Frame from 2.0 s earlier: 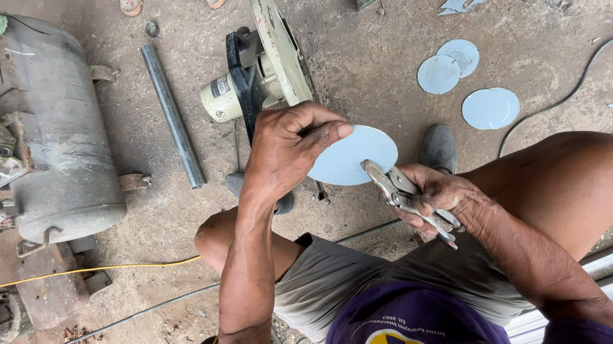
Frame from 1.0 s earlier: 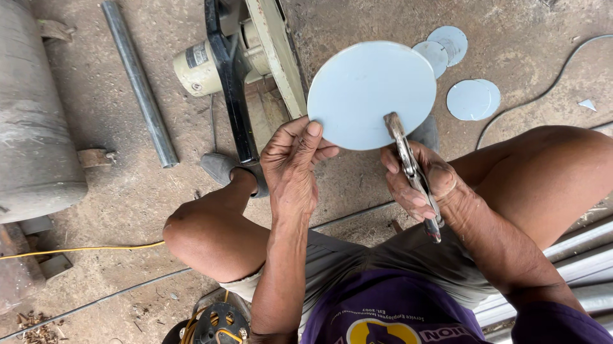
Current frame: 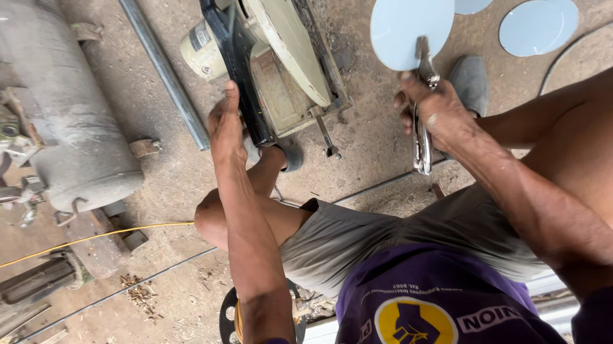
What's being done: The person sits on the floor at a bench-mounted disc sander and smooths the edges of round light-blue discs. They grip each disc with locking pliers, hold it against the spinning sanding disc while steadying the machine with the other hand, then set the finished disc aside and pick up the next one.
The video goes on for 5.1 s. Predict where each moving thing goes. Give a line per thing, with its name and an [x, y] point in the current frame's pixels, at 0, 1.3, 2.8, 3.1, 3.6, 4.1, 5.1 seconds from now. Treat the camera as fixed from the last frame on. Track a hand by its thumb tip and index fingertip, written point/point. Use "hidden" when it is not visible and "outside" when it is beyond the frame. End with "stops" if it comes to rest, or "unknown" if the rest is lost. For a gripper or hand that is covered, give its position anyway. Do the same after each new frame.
metal locking pliers: [423, 103] [355, 118] [328, 105] [331, 108] [351, 117] [380, 114] [382, 122]
light-blue metal disc: [412, 24] [333, 76] [327, 57] [323, 58] [329, 73] [337, 94] [342, 107]
left hand: [232, 84]/[226, 99] [250, 68]/[239, 77] [247, 69]/[229, 83] [246, 70]/[234, 86] [245, 70]/[240, 94] [242, 72]/[244, 93] [247, 65]/[250, 81]
right hand: [405, 76]/[395, 86] [342, 112]/[344, 108] [321, 102]/[324, 86] [319, 105]/[323, 86] [341, 119]/[342, 102] [371, 125]/[367, 110] [380, 134]/[372, 118]

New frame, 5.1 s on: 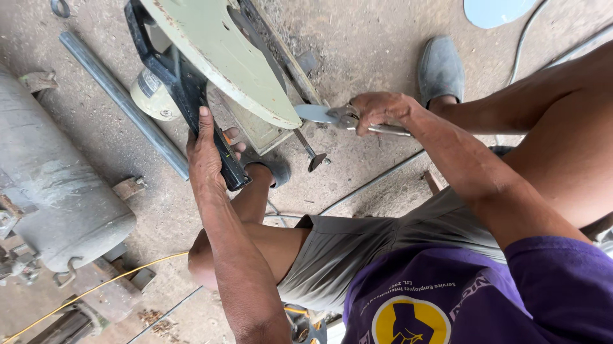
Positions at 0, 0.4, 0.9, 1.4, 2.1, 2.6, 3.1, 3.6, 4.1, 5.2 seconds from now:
metal locking pliers: [359, 121] [382, 87] [393, 141] [386, 154] [348, 120] [362, 114] [359, 111] [371, 111] [355, 104] [353, 91]
light-blue metal disc: [315, 114] [334, 8] [370, 11] [347, 66] [307, 108] [319, 105] [308, 91] [312, 46] [305, 51] outside
left hand: [203, 106]/[212, 115] [199, 94]/[176, 112] [235, 118]/[256, 81] [268, 129]/[272, 120] [234, 121]/[237, 96] [251, 129]/[256, 114] [233, 134]/[242, 118] [327, 108]/[326, 105] [329, 106]/[329, 98] [343, 115]/[365, 118]
right hand: [359, 136]/[348, 119] [362, 92]/[360, 73] [411, 157]/[363, 140] [390, 177]/[364, 149] [354, 147]/[337, 114] [356, 130]/[357, 102] [355, 131]/[359, 111] [352, 123]/[360, 101] [353, 128]/[353, 88] [365, 122]/[373, 128]

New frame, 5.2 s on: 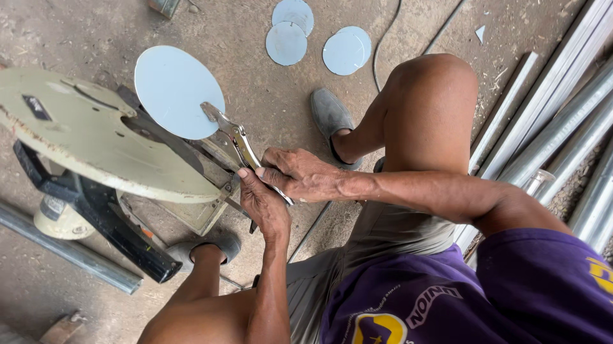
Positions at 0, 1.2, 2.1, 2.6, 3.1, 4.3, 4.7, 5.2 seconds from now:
metal locking pliers: [244, 151] [318, 114] [453, 38] [455, 45] [457, 52] [283, 137] [252, 122] [258, 152]
light-blue metal disc: [179, 92] [330, 54] stops
light-blue metal disc: [286, 44] [286, 44] [286, 44] [286, 44] [293, 60] [51, 157] [56, 243] [80, 213]
left hand: [243, 172]/[267, 169] [307, 120]/[313, 137] [269, 47]/[251, 43] [296, 65]/[269, 31] [286, 55]/[279, 55] [1, 180]/[4, 171] [40, 202]/[71, 195] [44, 187]/[60, 158]
right hand: [259, 172]/[273, 174] [316, 113]/[310, 129] [475, 17]/[436, 22] [501, 41]/[474, 38] [475, 22]/[458, 17] [271, 159]/[272, 145] [234, 135]/[224, 121] [241, 167]/[227, 153]

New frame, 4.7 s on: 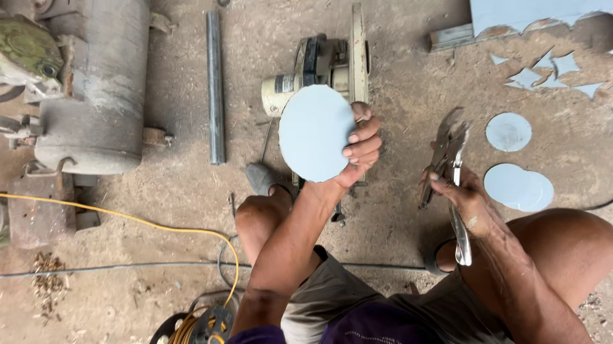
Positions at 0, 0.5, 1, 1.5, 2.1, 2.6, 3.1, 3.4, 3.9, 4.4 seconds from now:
metal locking pliers: [450, 182] [432, 202] [429, 213] [423, 222] [420, 227] [417, 212] [419, 206] [428, 197] [432, 190] [421, 175]
light-blue metal disc: [317, 133] [319, 124] [316, 95] [345, 103] [386, 143] [389, 138] [395, 133] [412, 126] [437, 116] [434, 115]
left hand: [339, 108]/[358, 122] [328, 96]/[349, 90] [257, 107]/[337, 73] [313, 98]/[325, 96] [375, 130]/[381, 137] [375, 130]/[380, 135] [378, 130]/[385, 136] [392, 132]/[391, 115] [438, 175]/[425, 169] [427, 163]/[411, 173]
right hand: [433, 177]/[427, 160] [417, 199]/[405, 177] [409, 211]/[405, 211] [400, 223]/[400, 207] [393, 226]/[396, 187] [396, 217]/[400, 190] [397, 212]/[404, 181] [408, 200]/[414, 190] [429, 196]/[429, 196] [401, 196]/[416, 187]

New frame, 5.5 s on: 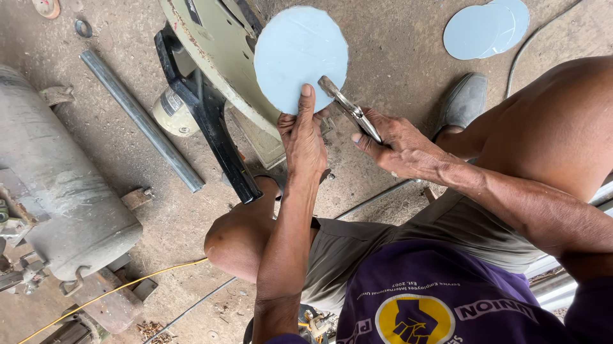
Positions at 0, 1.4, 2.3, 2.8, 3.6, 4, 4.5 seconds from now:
metal locking pliers: [356, 115] [349, 117] [324, 101] [398, 54] [473, 56] [460, 64] [372, 121]
light-blue metal disc: [301, 60] [291, 71] [238, 68] [320, 31] hidden hidden [355, 52]
left hand: [306, 94]/[307, 97] [283, 101]/[281, 87] [227, 118]/[213, 89] [87, 189]/[124, 113] [236, 136]/[231, 138] [235, 130]/[242, 143] [234, 133]/[232, 145]
right hand: [353, 139]/[351, 115] [352, 142]/[347, 100] [338, 115]/[352, 92] [365, 85]/[395, 73] [463, 39]/[456, 45] [441, 54]/[432, 40] [359, 142]/[358, 129]

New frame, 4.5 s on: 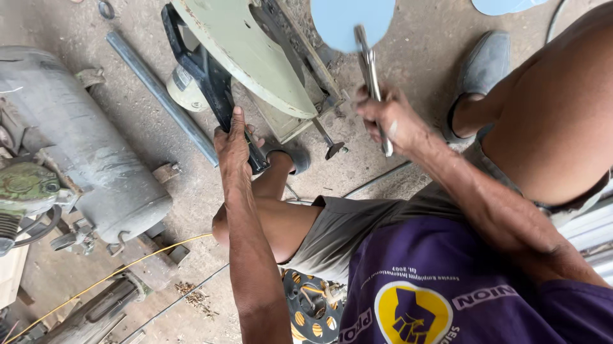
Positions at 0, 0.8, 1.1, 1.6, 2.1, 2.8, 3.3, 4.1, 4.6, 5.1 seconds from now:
metal locking pliers: [373, 88] [382, 96] [360, 98] [322, 92] [315, 90] [331, 102] [332, 94] [315, 95] [322, 99] [340, 97]
light-blue metal disc: [352, 14] [375, 30] [350, 28] [314, 40] [307, 37] [313, 51] [332, 37] [311, 43] [314, 46] [313, 51]
left hand: [239, 106]/[240, 118] [224, 112]/[235, 129] [220, 110]/[237, 125] [245, 110]/[231, 116] stops
right hand: [359, 110]/[359, 98] [365, 109]/[368, 105] [347, 114]/[350, 99] [318, 107]/[320, 94] [310, 101]/[318, 95] [333, 123]/[333, 107] [319, 100]/[326, 97] [297, 100]/[315, 94] [313, 99]/[318, 99] [342, 116]/[340, 104]

